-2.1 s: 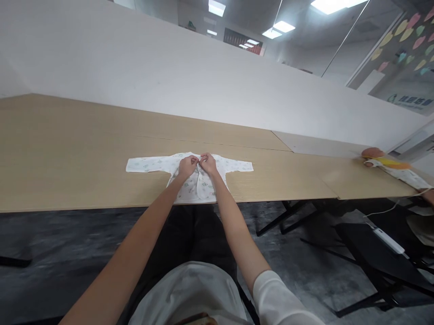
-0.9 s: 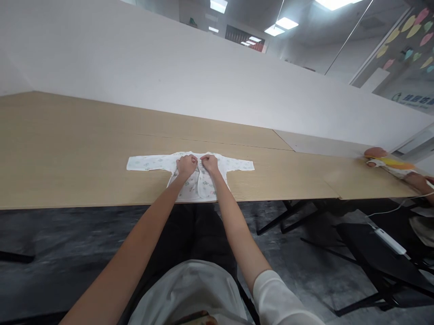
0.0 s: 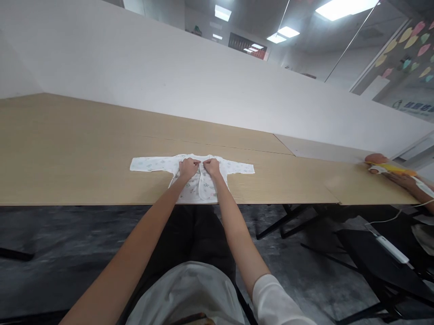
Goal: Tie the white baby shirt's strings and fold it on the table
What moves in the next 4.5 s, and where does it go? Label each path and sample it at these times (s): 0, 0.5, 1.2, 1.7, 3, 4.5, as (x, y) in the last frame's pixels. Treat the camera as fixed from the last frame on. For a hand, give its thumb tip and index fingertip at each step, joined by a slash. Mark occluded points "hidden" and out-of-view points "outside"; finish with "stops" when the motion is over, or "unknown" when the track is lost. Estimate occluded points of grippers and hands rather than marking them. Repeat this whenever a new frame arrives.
left hand: (197, 164)/(200, 163) (194, 169)/(199, 170) (202, 169)/(203, 169) (201, 168)/(202, 168) (197, 171)/(199, 171) (202, 181)/(203, 181)
right hand: (206, 165)/(202, 165) (202, 168)/(204, 173) (206, 171)/(203, 172) (205, 171)/(202, 170) (207, 171)/(201, 171) (207, 178)/(203, 170)

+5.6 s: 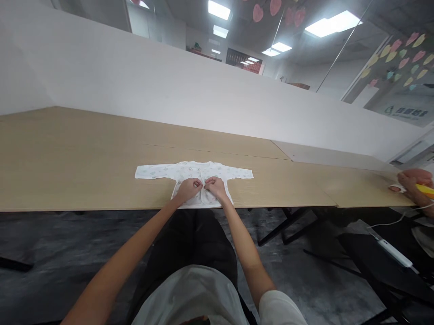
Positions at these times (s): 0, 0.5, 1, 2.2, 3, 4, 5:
white patterned baby shirt: (201, 184) (202, 182) (201, 183) (203, 139) (200, 178) stops
left hand: (200, 186)/(202, 186) (198, 186)/(202, 184) (202, 185)/(202, 184) (168, 129)/(162, 125) (140, 187)/(149, 183) (133, 183)/(137, 176) (139, 181)/(135, 177)
right hand: (206, 187)/(205, 184) (204, 186)/(202, 186) (205, 188)/(202, 187) (238, 138)/(238, 140) (254, 188)/(248, 184) unknown

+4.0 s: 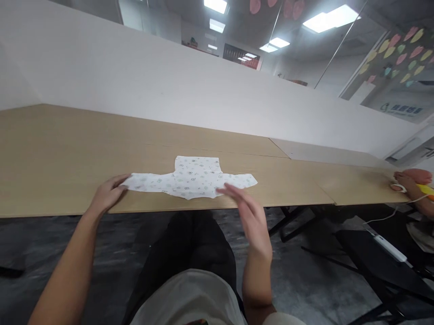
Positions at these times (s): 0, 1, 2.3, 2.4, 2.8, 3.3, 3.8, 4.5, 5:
left hand: (127, 184)/(132, 176) (133, 182)/(129, 178) (136, 174)/(131, 173) (147, 166)/(142, 162) (203, 175)/(206, 173) (211, 186)/(214, 183) (172, 193)/(179, 186) (172, 166)/(177, 165) (177, 167)/(178, 171)

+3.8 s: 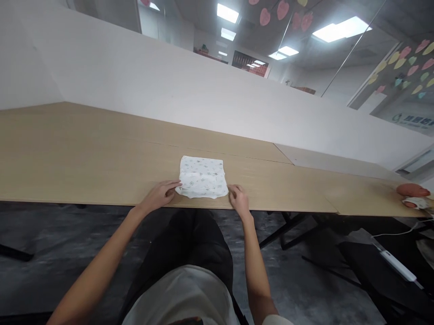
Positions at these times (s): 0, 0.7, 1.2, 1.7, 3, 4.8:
left hand: (176, 190)/(182, 184) (177, 164)/(182, 164) (182, 166)/(182, 170) (180, 167)/(182, 169) (181, 160)/(182, 163) (151, 161)/(152, 157)
right hand: (232, 193)/(226, 187) (230, 173)/(231, 179) (222, 172)/(221, 172) (221, 173)/(217, 168) (222, 168)/(221, 168) (251, 169)/(247, 167)

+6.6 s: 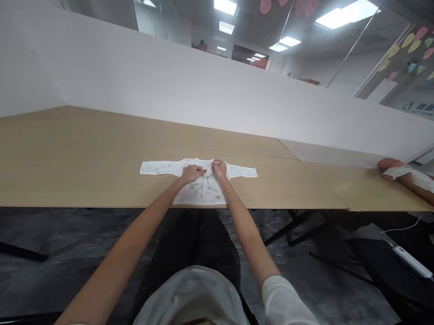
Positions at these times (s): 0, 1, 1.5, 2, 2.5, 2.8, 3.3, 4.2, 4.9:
left hand: (205, 171)/(203, 173) (205, 174)/(206, 175) (204, 184)/(204, 185) (205, 183)/(205, 185) (203, 178)/(205, 179) (199, 167)/(202, 168) (202, 166)/(205, 165) stops
right hand: (213, 165)/(211, 162) (208, 172)/(207, 168) (209, 183)/(206, 184) (210, 183)/(208, 188) (215, 183)/(215, 184) (208, 166)/(210, 167) (206, 167)/(206, 167) (209, 165)/(206, 163) (207, 167)/(207, 163)

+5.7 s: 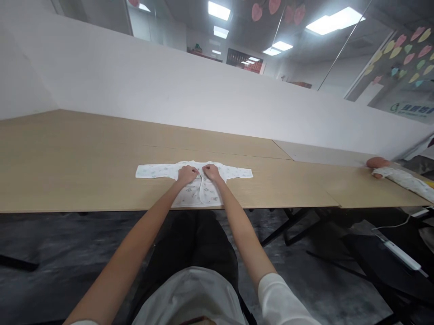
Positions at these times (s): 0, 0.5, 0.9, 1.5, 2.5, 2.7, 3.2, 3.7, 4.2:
left hand: (195, 173)/(198, 174) (202, 175)/(203, 176) (202, 175)/(203, 175) (202, 174)/(203, 175) (198, 177)/(200, 178) (198, 177)/(201, 180) (201, 185)/(203, 186) stops
right hand: (205, 171)/(201, 171) (206, 176)/(204, 170) (204, 174)/(204, 171) (204, 176)/(202, 170) (202, 177)/(200, 177) (200, 178)/(199, 174) (206, 186)/(202, 178) (208, 185)/(204, 177) (204, 186)/(202, 179)

